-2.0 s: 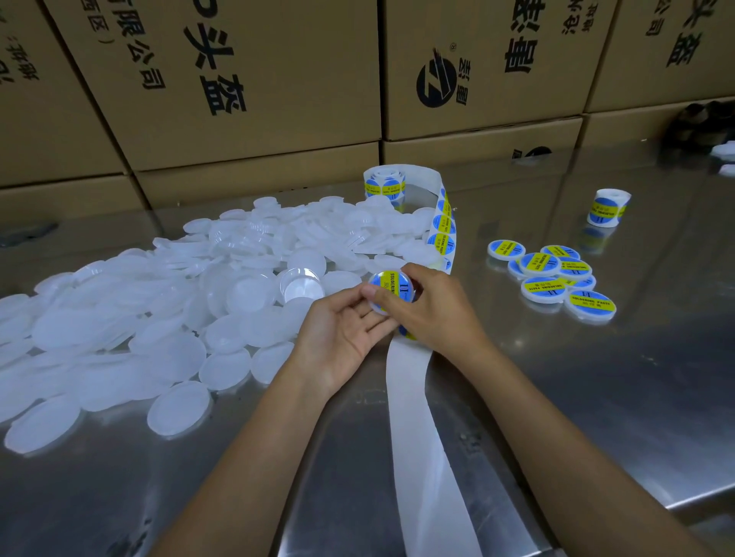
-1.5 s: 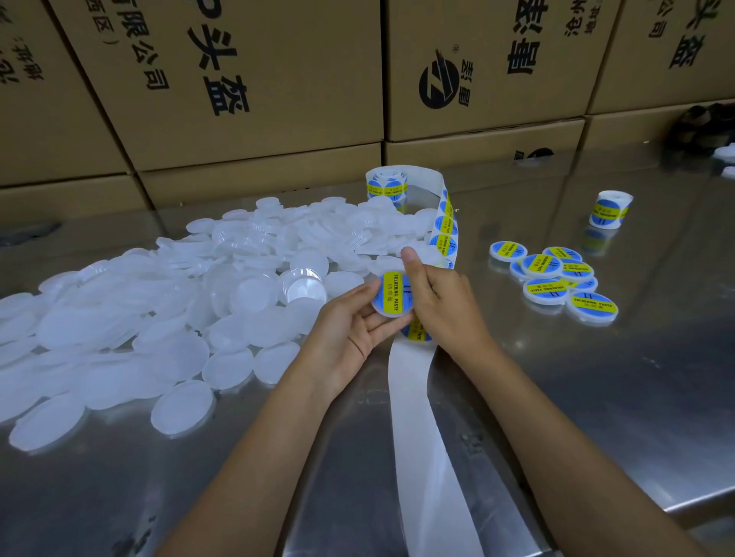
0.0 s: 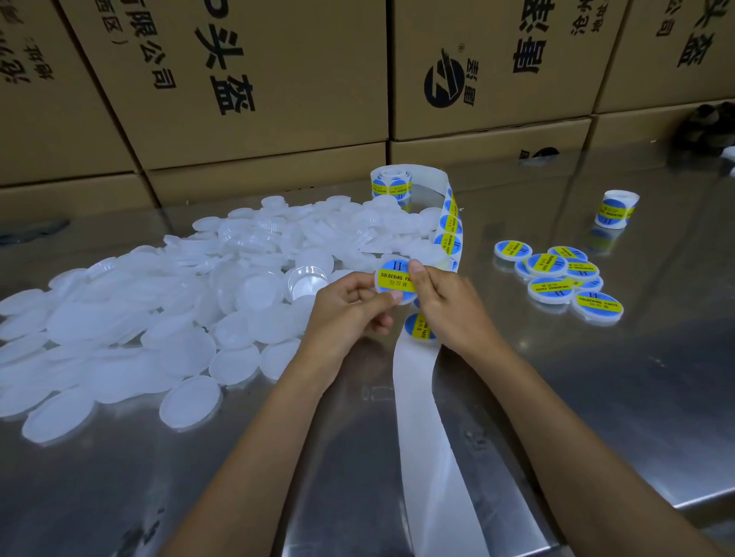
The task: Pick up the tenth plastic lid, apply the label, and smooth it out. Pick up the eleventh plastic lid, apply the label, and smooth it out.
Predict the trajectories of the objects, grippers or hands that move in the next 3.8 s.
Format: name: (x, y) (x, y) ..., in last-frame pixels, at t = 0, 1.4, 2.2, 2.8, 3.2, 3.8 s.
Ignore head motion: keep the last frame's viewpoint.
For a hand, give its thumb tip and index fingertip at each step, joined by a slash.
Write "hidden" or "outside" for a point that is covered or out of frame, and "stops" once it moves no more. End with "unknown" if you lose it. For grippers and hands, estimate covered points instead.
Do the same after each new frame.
white plastic lid: (397, 280) (397, 283) (474, 240) (492, 260) (506, 274) (506, 274)
white plastic lid: hidden hidden hidden hidden (350, 282) (389, 281)
left hand: (397, 293)/(390, 287) (402, 280)/(395, 307) (368, 297)/(379, 283) (367, 303)/(381, 288) (337, 289)/(341, 268) (369, 276)/(379, 271)
right hand: (413, 261)/(421, 300) (407, 258)/(425, 313) (466, 248)/(446, 267) (524, 271)/(516, 259) (461, 254)/(452, 247) (391, 283)/(387, 274)

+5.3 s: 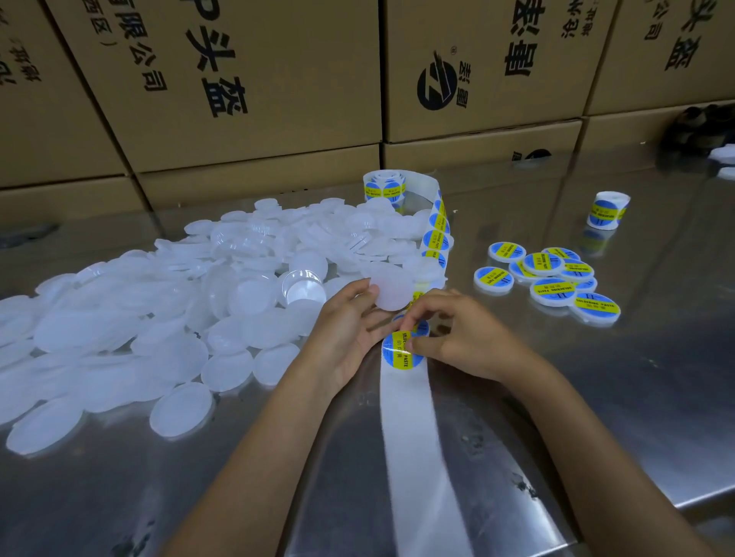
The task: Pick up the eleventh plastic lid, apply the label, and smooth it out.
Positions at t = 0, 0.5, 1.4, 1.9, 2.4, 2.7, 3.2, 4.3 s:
white plastic lid: (389, 288) (383, 279) (388, 271) (381, 273) (398, 275) (394, 280) (377, 268) (385, 279)
strip of round labels on white backing: (404, 379) (395, 364) stops
round blue and yellow label: (402, 349) (411, 263) (388, 269) (381, 271) (398, 275) (394, 280) (377, 268) (385, 279)
left hand: (376, 291)/(387, 286) (373, 286)/(380, 280) (368, 276)/(380, 270) (363, 277)/(377, 271) (379, 277)/(401, 270) (380, 273)/(395, 271) (365, 274)/(381, 270) (371, 283)/(382, 280)
right hand: (407, 344)/(405, 334) (405, 267)/(418, 251) (376, 271)/(395, 257) (372, 271)/(400, 255) (379, 255)/(406, 293) (403, 246)/(423, 301) (368, 273)/(398, 293) (392, 263)/(410, 301)

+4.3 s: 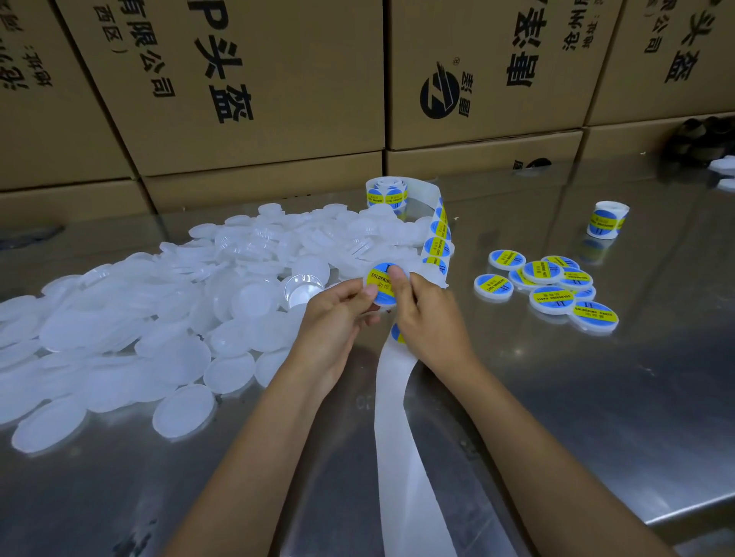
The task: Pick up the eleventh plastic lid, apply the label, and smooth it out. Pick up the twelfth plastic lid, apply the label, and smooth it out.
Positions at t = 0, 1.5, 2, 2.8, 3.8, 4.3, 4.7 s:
white plastic lid: (386, 285) hidden hidden (507, 287) stops
white plastic lid: hidden (347, 296) (346, 297) (378, 278) (359, 286) (361, 279) (368, 279)
strip of round labels on white backing: (394, 370) (394, 370) (394, 370) (394, 370) (403, 366) (402, 365) (419, 364)
left hand: (373, 289)/(383, 286) (337, 304)/(354, 281) (344, 308)/(344, 287) (380, 284)/(376, 274) (355, 288)/(362, 281) (357, 281)/(369, 276) (362, 281)/(378, 276)
right hand: (394, 269)/(411, 307) (492, 270)/(481, 270) (485, 270)/(454, 270) (393, 286)/(389, 262) (396, 334)/(399, 320) (387, 329)/(390, 321) (388, 325)/(386, 312)

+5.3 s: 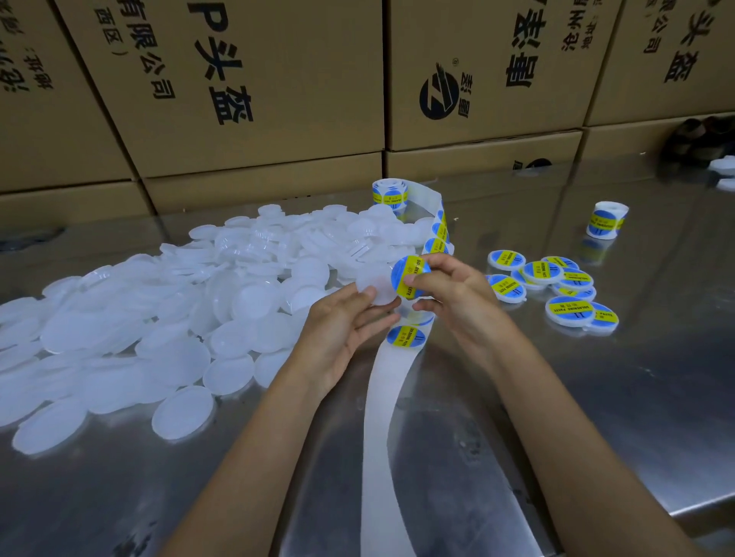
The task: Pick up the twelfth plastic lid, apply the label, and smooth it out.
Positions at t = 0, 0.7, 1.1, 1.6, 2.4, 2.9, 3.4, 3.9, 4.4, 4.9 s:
white plastic lid: (377, 284) (399, 286) (399, 285) (398, 287) (408, 290) (396, 304) (389, 289) (380, 302) stops
round blue and yellow label: (410, 277) (400, 285) (400, 284) (398, 286) (407, 290) (395, 304) (389, 289) (380, 302) stops
left hand: (374, 291)/(385, 282) (381, 287)/(396, 283) (383, 289)/(398, 284) (381, 291)/(400, 285) (384, 291)/(409, 283) (385, 287)/(394, 300) (378, 272)/(390, 295) (354, 267)/(371, 317) (354, 272)/(367, 322) (359, 280)/(376, 313)
right hand: (404, 281)/(410, 266) (391, 288)/(399, 276) (391, 288)/(401, 277) (394, 289)/(408, 275) (387, 270)/(414, 313) (400, 265)/(424, 315) (392, 273)/(413, 326) (371, 282)/(404, 322) (368, 284)/(403, 328) (385, 284)/(402, 325)

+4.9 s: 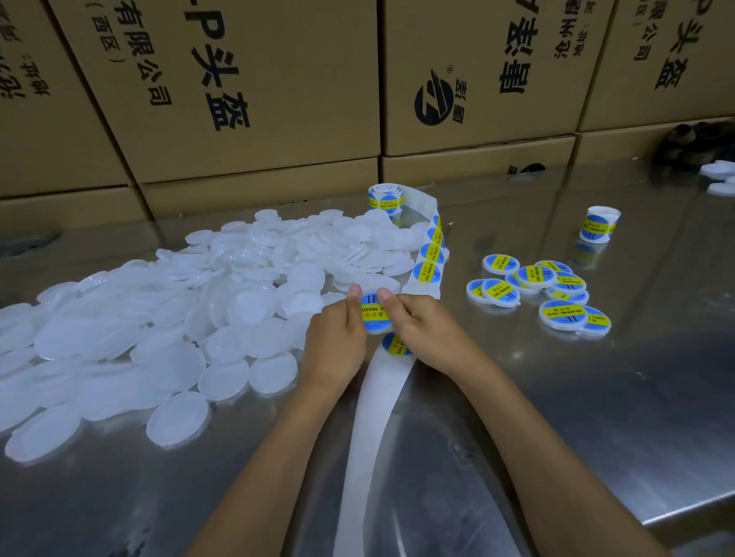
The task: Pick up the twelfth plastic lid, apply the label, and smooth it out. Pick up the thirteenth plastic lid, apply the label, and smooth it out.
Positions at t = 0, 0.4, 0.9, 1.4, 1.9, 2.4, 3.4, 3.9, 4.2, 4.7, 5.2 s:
white plastic lid: (376, 312) (435, 264) (479, 282) (522, 300) stops
white plastic lid: hidden (415, 301) (415, 301) (415, 301) (411, 305) (377, 309) (394, 289) (363, 312) (337, 299) (351, 294) (353, 293)
round blue and yellow label: (376, 312) (435, 264) hidden hidden hidden hidden hidden hidden hidden hidden hidden
left hand: (354, 285)/(371, 317) (344, 288)/(368, 321) (345, 292)/(370, 319) (354, 301)/(370, 320) (315, 301)/(297, 284) (367, 317)/(367, 286) (340, 286)/(303, 254) (367, 318)/(369, 292) (334, 305)/(337, 279) (353, 294)/(347, 275) (354, 294)/(350, 275)
right hand: (380, 289)/(396, 330) (443, 259)/(429, 293) (496, 286)/(484, 280) (473, 258)/(449, 278) (403, 310)/(410, 285) (386, 309)/(380, 298) (418, 293)/(400, 278) (418, 303)/(397, 284) (386, 344)/(389, 312) (388, 352)/(389, 326) (384, 345)/(390, 329)

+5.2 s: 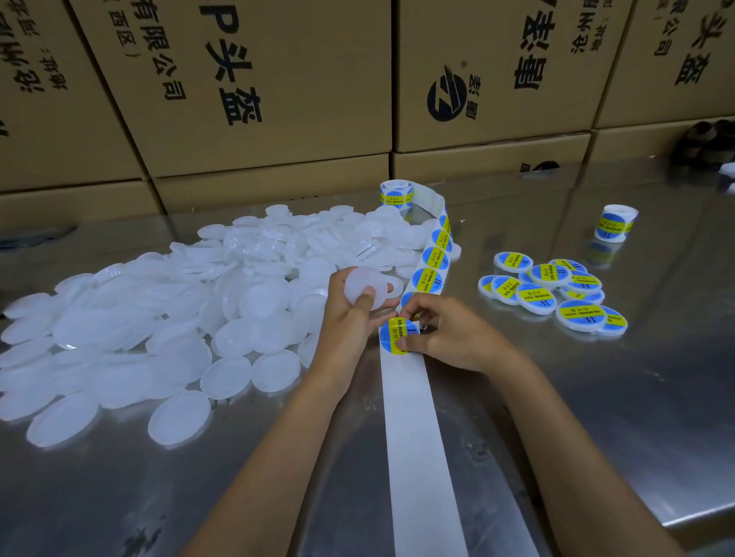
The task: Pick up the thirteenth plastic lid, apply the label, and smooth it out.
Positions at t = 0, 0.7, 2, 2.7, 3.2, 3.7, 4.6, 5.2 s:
white plastic lid: (365, 288) (365, 290) (392, 296) (395, 297) (393, 291) (400, 300) (395, 286) (392, 302)
round blue and yellow label: (397, 335) (397, 331) (393, 295) (395, 296) (394, 291) (400, 301) (395, 286) (394, 302)
left hand: (366, 290)/(362, 271) (365, 293)/(367, 274) (383, 281)/(398, 272) (386, 282)/(399, 272) (383, 287)/(402, 270) (389, 288)/(412, 278) (390, 294)/(401, 291) (384, 270)/(389, 320)
right hand: (395, 341)/(402, 325) (397, 331)/(401, 323) (385, 299)/(398, 288) (381, 297)/(402, 290) (364, 296)/(408, 282) (384, 284)/(424, 311) (383, 282)/(417, 309) (404, 265)/(415, 321)

